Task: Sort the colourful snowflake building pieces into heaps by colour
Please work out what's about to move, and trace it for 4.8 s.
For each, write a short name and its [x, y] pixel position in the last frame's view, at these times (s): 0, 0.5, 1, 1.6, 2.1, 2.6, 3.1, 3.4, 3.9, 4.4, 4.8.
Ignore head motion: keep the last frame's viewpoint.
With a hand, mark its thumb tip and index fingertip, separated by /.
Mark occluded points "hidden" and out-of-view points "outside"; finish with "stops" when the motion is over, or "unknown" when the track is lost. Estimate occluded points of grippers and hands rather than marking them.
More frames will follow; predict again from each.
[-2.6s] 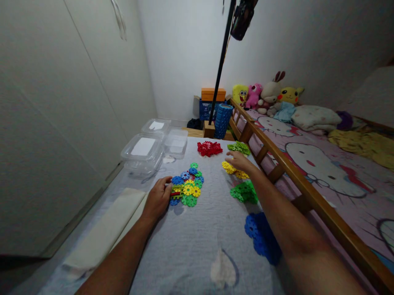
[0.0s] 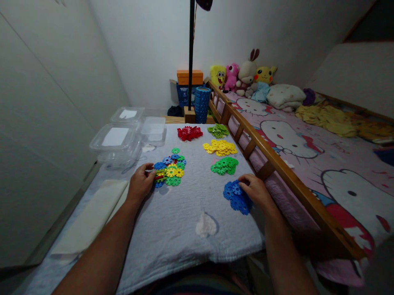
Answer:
blue snowflake piece: [180, 159] [180, 159] [174, 157] [217, 162] [245, 190] [241, 190] hidden hidden hidden hidden hidden
blue snowflake piece: [168, 161] [168, 161] [168, 161] [168, 161] [168, 161] [168, 161] [168, 161] [168, 161] [166, 161] [231, 167] [242, 183]
right hand: [241, 184]/[238, 183] [194, 179]/[193, 178] [174, 159]/[175, 157] [218, 160]/[219, 161] [247, 190]/[247, 191] [243, 192]/[243, 192] [202, 178]/[201, 180] [169, 164]/[168, 159] [168, 159]/[166, 158] [231, 165]/[231, 165] [244, 183]/[244, 182]

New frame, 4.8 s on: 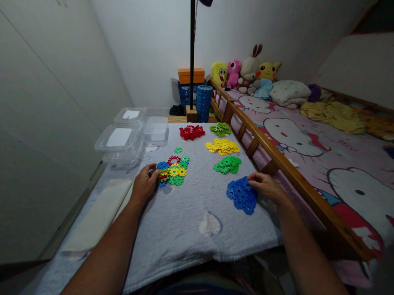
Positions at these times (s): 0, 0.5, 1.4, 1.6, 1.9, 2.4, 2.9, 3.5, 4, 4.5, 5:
red toothed ring piece: [174, 160] [174, 160] [173, 160] [174, 157] [183, 141] [191, 134] hidden hidden hidden hidden hidden
green snowflake piece: [178, 150] [178, 150] [178, 150] [178, 150] [178, 150] [178, 150] [178, 150] [179, 151] [228, 156] [238, 163] [237, 161]
right hand: [248, 183]/[248, 182] [240, 171]/[239, 169] [178, 159]/[178, 158] [179, 155]/[179, 154] [187, 141]/[188, 140] [194, 130]/[198, 129] [194, 136]/[196, 133] [181, 151]/[179, 149] [229, 154]/[229, 154] [242, 164]/[242, 163] [238, 160]/[238, 159]

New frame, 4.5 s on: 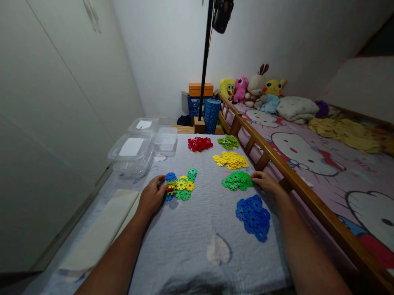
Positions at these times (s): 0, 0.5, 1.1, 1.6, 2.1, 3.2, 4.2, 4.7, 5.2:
green snowflake piece: [193, 172] [193, 172] [192, 172] [218, 171] [251, 181] hidden hidden hidden hidden
lime green building piece: [171, 188] [171, 188] [171, 188] [171, 188] [171, 188] [170, 188] [222, 146] [229, 142] [231, 142]
left hand: [167, 182]/[166, 178] [167, 183]/[167, 178] [166, 183]/[166, 178] [167, 183]/[167, 178] [169, 183]/[167, 179] [160, 177]/[163, 175] [165, 178]/[167, 177] stops
right hand: [252, 181]/[252, 180] [249, 176]/[247, 175] [194, 173]/[193, 167] [221, 171]/[220, 170] [255, 182]/[256, 181] [174, 196]/[174, 184] [221, 153]/[224, 147] [228, 144]/[231, 140] [233, 144]/[234, 141]

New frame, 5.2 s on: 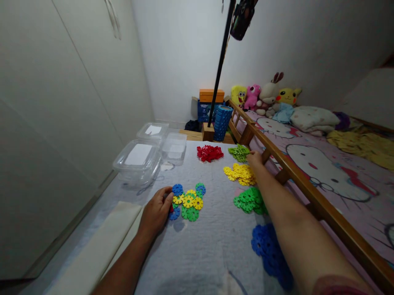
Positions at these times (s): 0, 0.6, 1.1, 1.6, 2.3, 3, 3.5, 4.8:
short red stick piece: [171, 208] [171, 208] [169, 204] [188, 174] hidden hidden hidden hidden
blue snowflake piece: [201, 190] [201, 190] [201, 190] [201, 190] [201, 190] [201, 190] [202, 189] [280, 235]
left hand: [172, 194]/[173, 190] [164, 193]/[168, 187] [162, 195]/[165, 186] [161, 193]/[163, 186] [165, 194]/[165, 188] [170, 197]/[172, 190] stops
right hand: [246, 156]/[247, 153] [197, 188]/[193, 185] [169, 206]/[167, 191] [188, 181]/[186, 170] unknown

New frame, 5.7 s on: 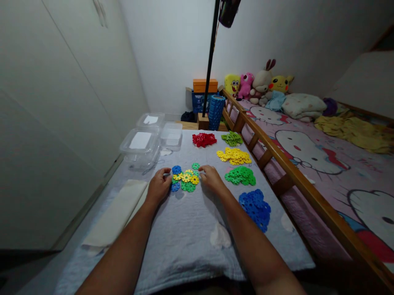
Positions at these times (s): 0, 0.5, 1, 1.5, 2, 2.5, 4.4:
green snowflake piece: [196, 166] [197, 169] [244, 172] [245, 173] [248, 176] hidden hidden
right hand: [202, 175]/[197, 171] [200, 169]/[197, 167] [248, 175]/[246, 175] [251, 177]/[247, 177] [253, 180]/[248, 178] [234, 181]/[228, 181] unknown

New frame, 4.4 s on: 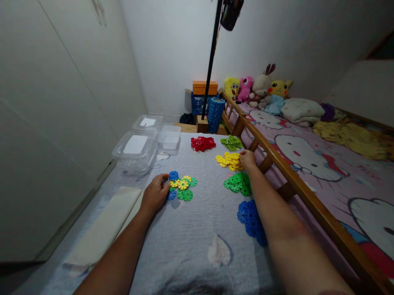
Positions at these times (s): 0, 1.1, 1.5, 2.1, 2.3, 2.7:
green snowflake piece: [193, 182] [193, 182] [195, 182] [243, 179] stops

